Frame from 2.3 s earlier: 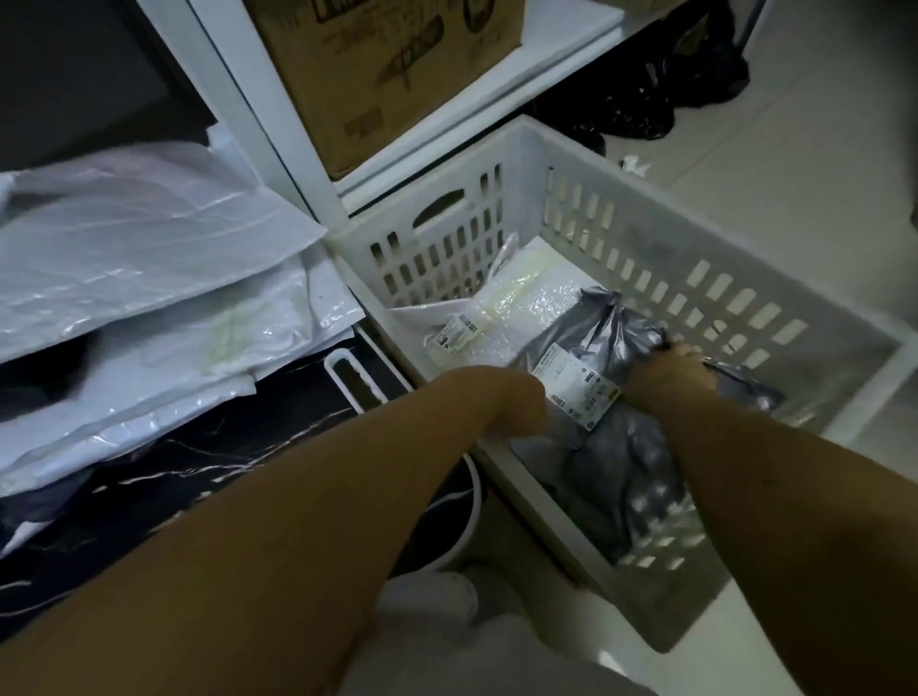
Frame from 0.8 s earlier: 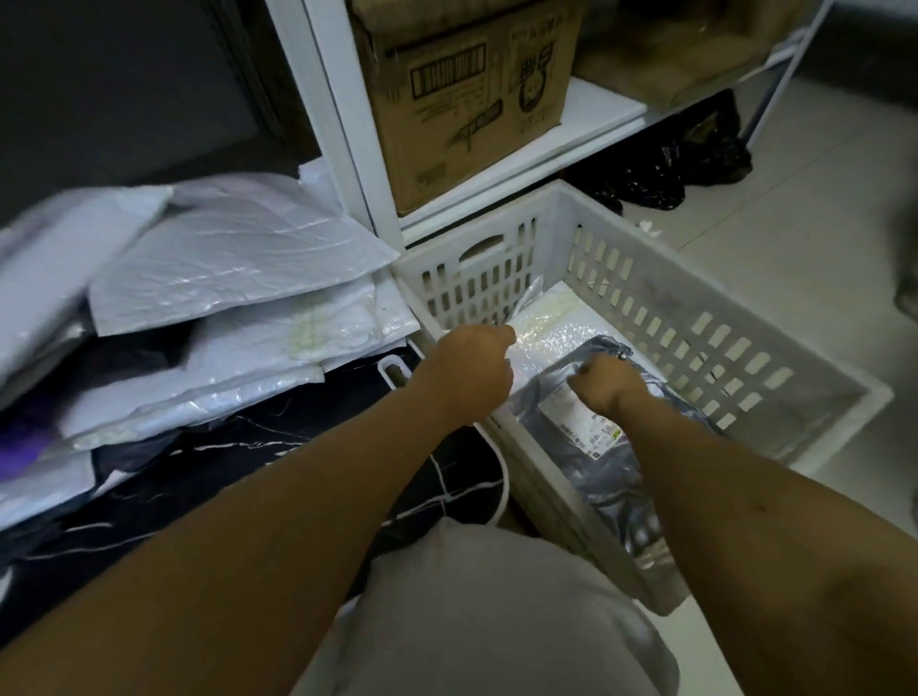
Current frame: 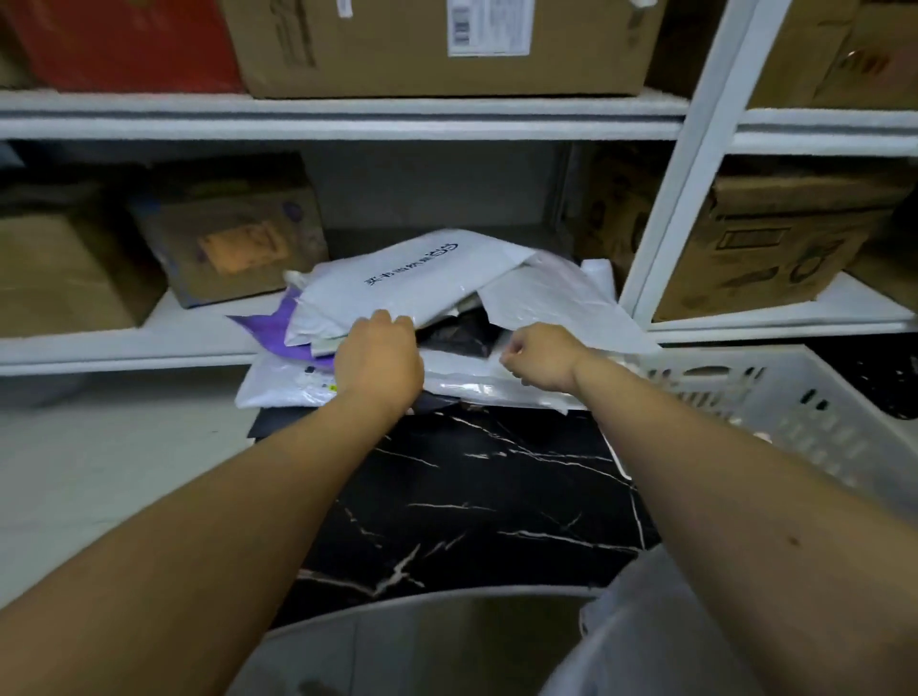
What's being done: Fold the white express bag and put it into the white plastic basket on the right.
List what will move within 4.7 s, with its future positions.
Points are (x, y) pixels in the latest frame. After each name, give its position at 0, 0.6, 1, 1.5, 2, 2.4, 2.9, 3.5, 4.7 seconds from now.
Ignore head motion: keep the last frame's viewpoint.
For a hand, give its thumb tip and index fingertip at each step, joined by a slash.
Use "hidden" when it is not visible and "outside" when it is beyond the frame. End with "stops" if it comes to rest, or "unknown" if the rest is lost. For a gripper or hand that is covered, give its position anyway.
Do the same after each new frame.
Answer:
white express bag with black Chinese lettering: (409, 280) (415, 279) (387, 250) (397, 323) (425, 423) (439, 492) (438, 496) (437, 502) (437, 507)
left hand: (402, 346)/(396, 334) (355, 344)/(356, 313) (275, 280)/(273, 271) (154, 317)/(172, 307) (255, 493)/(260, 485) (305, 587)/(300, 568) (405, 570)/(393, 522) (409, 540)/(397, 536) (411, 483)/(396, 455)
right hand: (509, 354)/(508, 369) (427, 386)/(434, 392) (431, 378)/(437, 382) (522, 355)/(515, 365) (552, 476)/(552, 459) (571, 548)/(555, 526) (411, 569)/(421, 521) (434, 544)/(437, 538) (420, 497)/(430, 456)

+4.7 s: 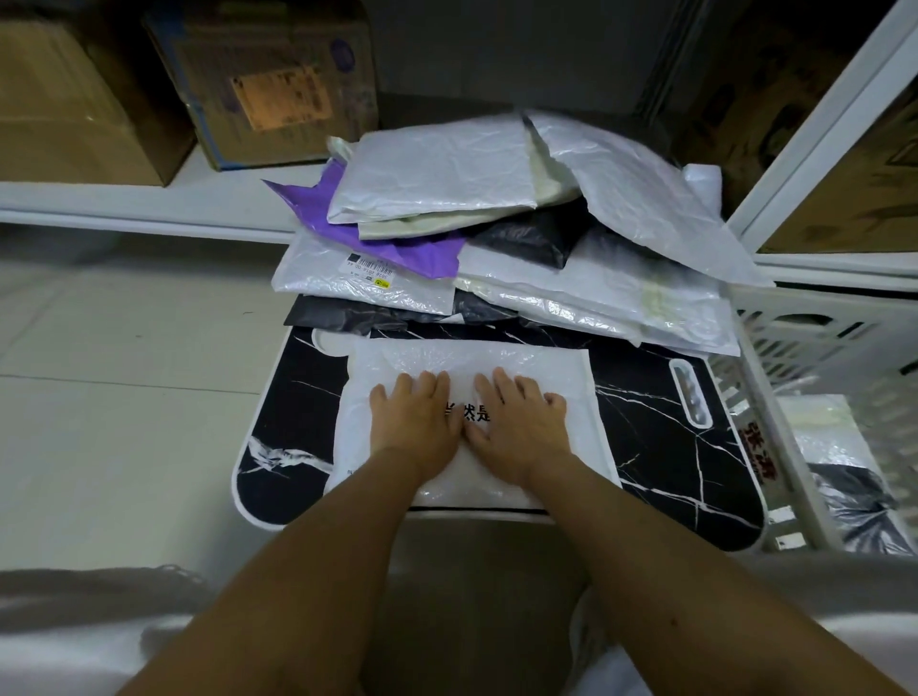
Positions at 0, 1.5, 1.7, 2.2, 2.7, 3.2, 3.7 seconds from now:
white express bag with black Chinese lettering: (470, 420) (475, 434) (476, 450) (472, 452) (470, 459) (469, 502) (659, 395)
left hand: (459, 398)/(443, 366) (436, 396)/(416, 362) (460, 441)/(447, 402) (425, 435)/(398, 393) (354, 417)/(328, 411) (336, 466)/(309, 455) (406, 329)/(379, 262)
right hand: (466, 414)/(480, 372) (521, 394)/(530, 355) (470, 434)/(481, 401) (496, 436)/(522, 397) (560, 417)/(581, 408) (588, 456)/(586, 451) (760, 335)/(751, 325)

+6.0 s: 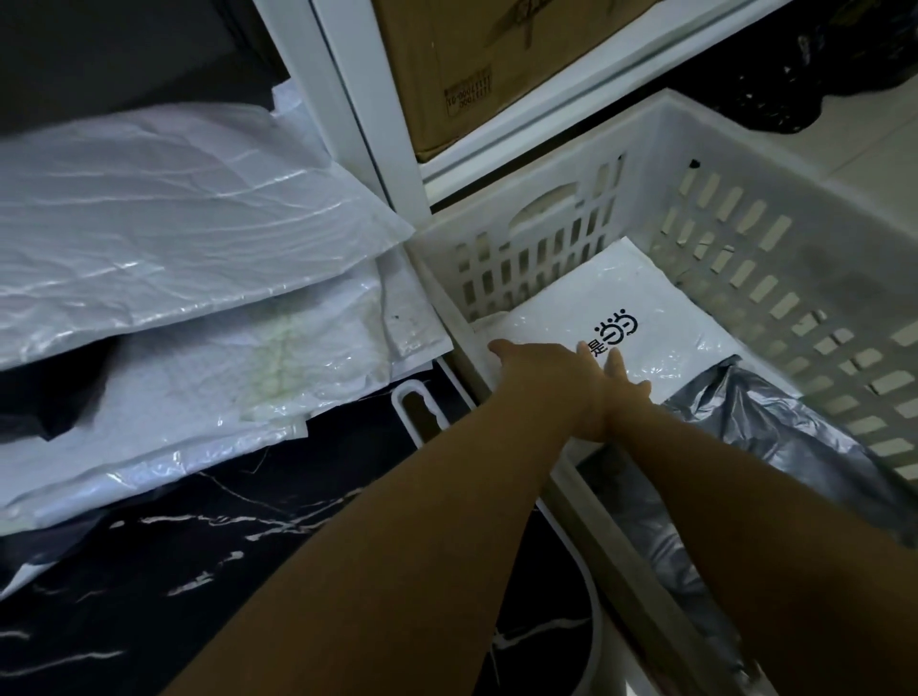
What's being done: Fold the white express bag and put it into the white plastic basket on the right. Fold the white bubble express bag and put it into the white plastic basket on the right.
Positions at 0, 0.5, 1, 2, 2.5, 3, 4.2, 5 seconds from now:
large white bubble express bag: (165, 230) (165, 230) (165, 230) (165, 230) (165, 230) (58, 164) outside outside

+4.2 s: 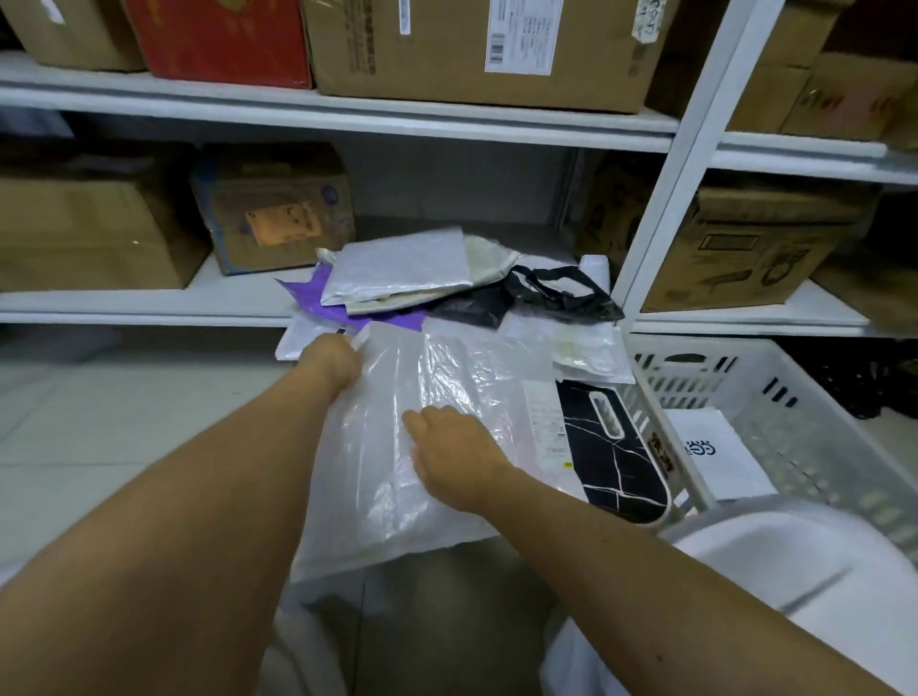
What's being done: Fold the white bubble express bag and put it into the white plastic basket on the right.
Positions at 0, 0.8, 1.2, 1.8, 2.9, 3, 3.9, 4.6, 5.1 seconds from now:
large white bubble express bag: (438, 438) (439, 444) (437, 450) (438, 452) (434, 448) (434, 450) (437, 456) (437, 460) (430, 452)
left hand: (342, 356)/(339, 357) (455, 465)/(447, 426) (463, 493)/(453, 451) (452, 463)/(435, 443) (426, 420)/(397, 402) (424, 420)/(392, 392) (394, 421)/(392, 402) (435, 454)/(414, 417) (425, 447)/(411, 416)
right hand: (416, 443)/(408, 415) (464, 461)/(472, 427) (464, 490)/(469, 454) (460, 455)/(473, 440) (448, 421)/(463, 402) (448, 420)/(464, 397) (458, 420)/(457, 412) (436, 445)/(442, 409) (438, 456)/(444, 428)

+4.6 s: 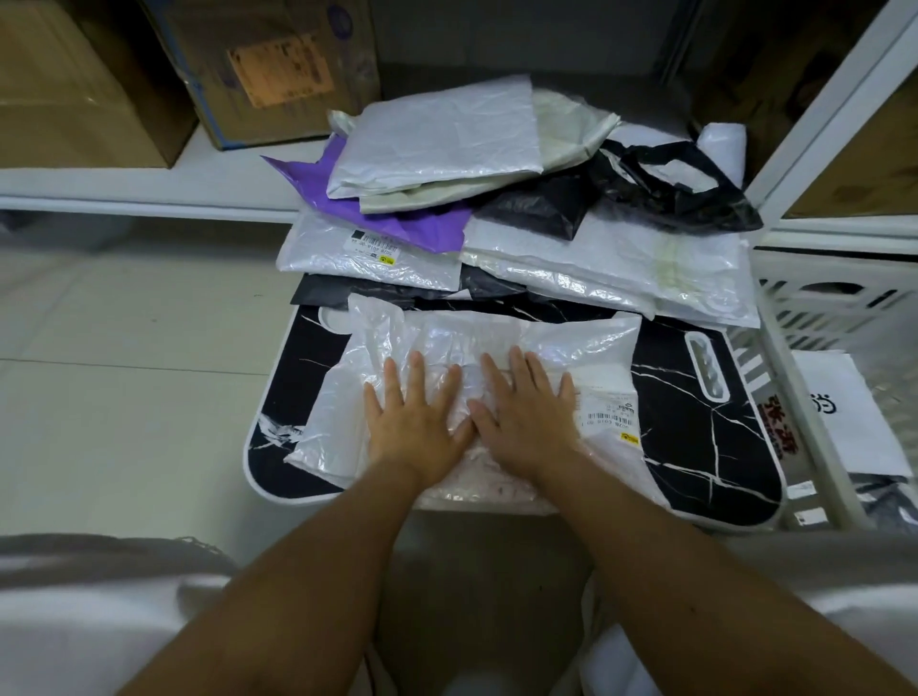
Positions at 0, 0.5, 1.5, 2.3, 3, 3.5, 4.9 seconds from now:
large white bubble express bag: (476, 405) (466, 402) (461, 391) (473, 429) (470, 464) (483, 496) outside
left hand: (473, 409)/(449, 357) (462, 398)/(445, 354) (384, 359)/(349, 327) (472, 434)/(441, 384) (314, 432)/(291, 415) (324, 394)/(310, 369) outside
right hand: (475, 397)/(486, 349) (477, 414)/(487, 373) (537, 349)/(570, 324) (536, 421)/(562, 383) (612, 427)/(647, 427) (637, 407)/(635, 408) outside

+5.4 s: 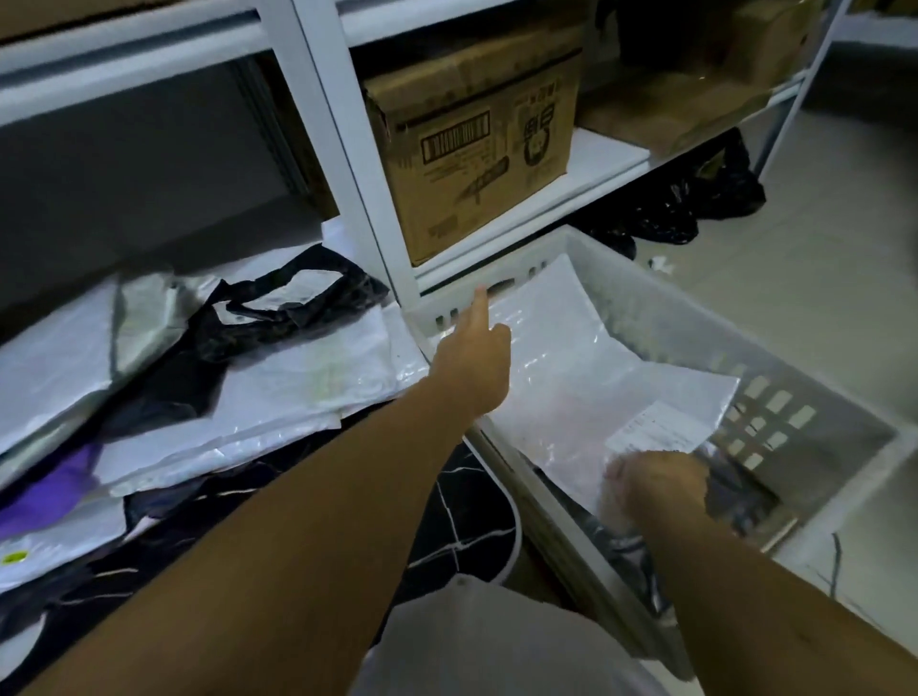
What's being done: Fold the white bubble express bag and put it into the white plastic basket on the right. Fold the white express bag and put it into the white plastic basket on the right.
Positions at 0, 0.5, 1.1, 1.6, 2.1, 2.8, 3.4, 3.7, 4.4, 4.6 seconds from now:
large white bubble express bag: (584, 382) (575, 403) (537, 410) stops
small plain white express bag: (50, 359) (50, 359) (50, 359) (50, 359) (50, 359) (50, 359) (76, 440) (175, 509) (245, 608) (269, 594)
left hand: (487, 373)/(492, 349) (506, 396)/(489, 373) (504, 394)/(492, 379) (475, 426)/(468, 407) (251, 446)/(240, 430) outside outside outside outside outside

